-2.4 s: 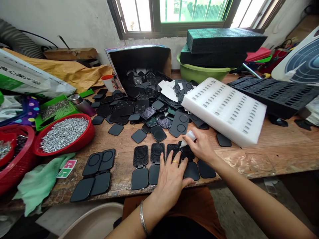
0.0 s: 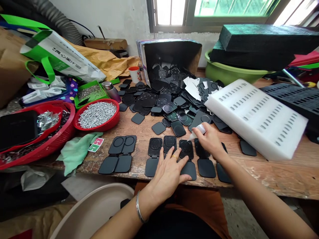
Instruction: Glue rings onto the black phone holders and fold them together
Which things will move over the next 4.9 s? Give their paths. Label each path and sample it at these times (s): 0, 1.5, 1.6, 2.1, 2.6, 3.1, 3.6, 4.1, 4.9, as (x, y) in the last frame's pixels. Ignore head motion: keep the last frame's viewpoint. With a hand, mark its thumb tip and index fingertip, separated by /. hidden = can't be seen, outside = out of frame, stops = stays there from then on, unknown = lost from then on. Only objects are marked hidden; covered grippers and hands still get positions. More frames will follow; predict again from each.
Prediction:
small white glue bottle: (197, 131) (177, 126) (181, 126) (165, 129) (157, 138) (184, 130) (256, 160) (276, 165) (278, 166)
left hand: (192, 178)/(189, 156) (173, 174)/(172, 155) (171, 175)/(170, 154) (159, 179)/(156, 157) (158, 179)/(156, 158) (158, 176)/(156, 154) (179, 168)/(182, 158) (205, 177)/(207, 159) (209, 174)/(214, 158)
right hand: (194, 128)/(201, 133) (174, 124)/(180, 128) (176, 123)/(183, 128) (163, 127)/(169, 131) (154, 137)/(161, 139) (182, 125)/(182, 126) (256, 164)/(257, 156) (267, 165)/(279, 164) (246, 113)/(254, 115)

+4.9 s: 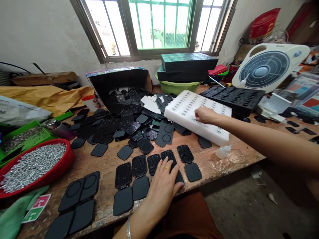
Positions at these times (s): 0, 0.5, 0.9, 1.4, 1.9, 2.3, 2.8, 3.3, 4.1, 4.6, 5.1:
thin silver ring: hidden (192, 108) (186, 148) (185, 150) stops
thin silver ring: hidden hidden hidden hidden hidden hidden (179, 135) (167, 157) stops
left hand: (179, 183)/(180, 165) (195, 180)/(189, 160) (193, 178)/(189, 160) (192, 177)/(190, 160) (184, 176)/(183, 157) (173, 183)/(169, 166) (173, 182)/(168, 167) (173, 183)/(169, 167) (167, 180)/(166, 164) (159, 185)/(156, 169) (160, 187)/(155, 170)
right hand: (193, 117)/(198, 118) (191, 110)/(191, 112) (188, 142)/(187, 145) (190, 146)/(186, 145) (206, 120)/(205, 122) (208, 122)/(208, 122) (182, 136)/(181, 135) (170, 151)/(167, 154) (198, 121)/(197, 123) (209, 120)/(209, 121) (172, 136)/(172, 137)

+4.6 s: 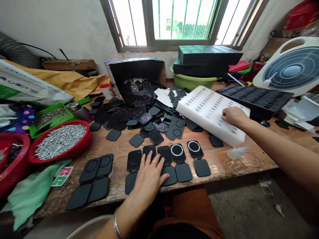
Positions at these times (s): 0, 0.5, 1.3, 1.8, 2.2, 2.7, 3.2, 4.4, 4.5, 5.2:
thin silver ring: hidden (180, 134) (164, 153) (163, 153) (163, 152) (163, 153) stops
left hand: (167, 174)/(165, 159) (168, 176)/(164, 160) (169, 176)/(165, 157) (168, 176)/(164, 157) (167, 176)/(164, 158) (168, 176)/(163, 157) (169, 176)/(163, 161) (146, 166)/(147, 158) (145, 169)/(146, 160) (151, 180)/(149, 164)
right hand: (223, 118)/(223, 119) (184, 130)/(183, 130) (169, 149)/(167, 151) (166, 158)/(167, 152) (166, 157)/(167, 151) (166, 157)/(166, 150) (165, 158)/(167, 151) (224, 115)/(225, 116) (224, 116)/(226, 118) (152, 148)/(151, 150)

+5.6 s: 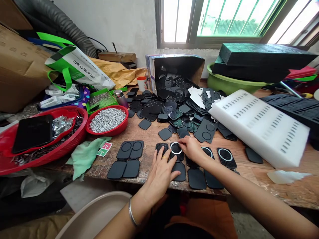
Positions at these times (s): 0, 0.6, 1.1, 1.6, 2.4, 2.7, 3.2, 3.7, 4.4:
black hinged phone holder: (160, 150) (160, 150) (160, 150) (160, 150) (160, 150) (160, 150) (163, 161) stops
left hand: (177, 173)/(178, 157) (175, 166)/(176, 155) (165, 161)/(162, 153) (163, 167)/(164, 157) (163, 170)/(165, 161) (162, 170)/(164, 161) (164, 166)/(166, 155) (192, 180)/(193, 161) (165, 169)/(167, 157)
right hand: (181, 144)/(177, 144) (198, 139)/(195, 140) (278, 123)/(277, 123) unknown

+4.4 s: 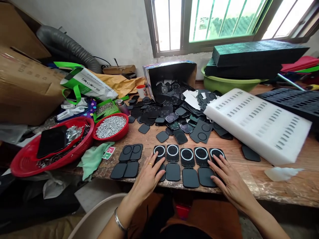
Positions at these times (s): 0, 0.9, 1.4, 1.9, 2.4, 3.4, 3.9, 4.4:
black hinged phone holder: (159, 163) (156, 155) (157, 160) (159, 162) (156, 175) stops
black hinged phone holder: (220, 165) (216, 163) (217, 168) (217, 164) (213, 159) stops
black cover pad with circle: (200, 136) (200, 136) (200, 136) (200, 136) (197, 135) (179, 135) (179, 135) (185, 156)
black cover pad with circle: (205, 127) (205, 127) (205, 127) (205, 127) (201, 126) (193, 132) (193, 133) (172, 154)
left hand: (162, 170)/(164, 158) (167, 170)/(171, 156) (157, 160)/(159, 149) (159, 158)/(160, 159) (171, 154)/(173, 157) (179, 147)/(178, 145) (178, 147)/(178, 147) (176, 148)/(174, 146)
right hand: (213, 177)/(209, 161) (210, 173)/(207, 156) (231, 171)/(229, 162) (222, 160)/(220, 159) (202, 136)/(204, 123) (177, 144)/(174, 142) (179, 145)/(175, 144) (195, 129)/(195, 133)

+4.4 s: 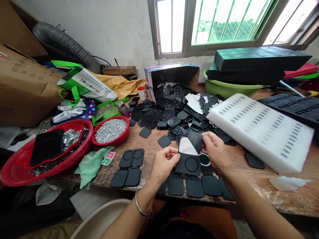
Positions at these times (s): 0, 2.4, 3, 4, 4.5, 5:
black hinged phone holder: (161, 187) outside (154, 164) (172, 189) stops
black cover pad with circle: (191, 165) (189, 166) (188, 162) (186, 172) stops
black cover pad with circle: (177, 162) (115, 225) (138, 187) (152, 185) stops
left hand: (182, 156)/(180, 154) (137, 204)/(130, 208) (154, 172)/(148, 159) (181, 173)/(181, 170) (179, 175)/(181, 170) (177, 175)/(180, 171)
right hand: (201, 136)/(200, 140) (193, 168)/(196, 148) (191, 158)/(194, 161) (189, 167)/(193, 171) stops

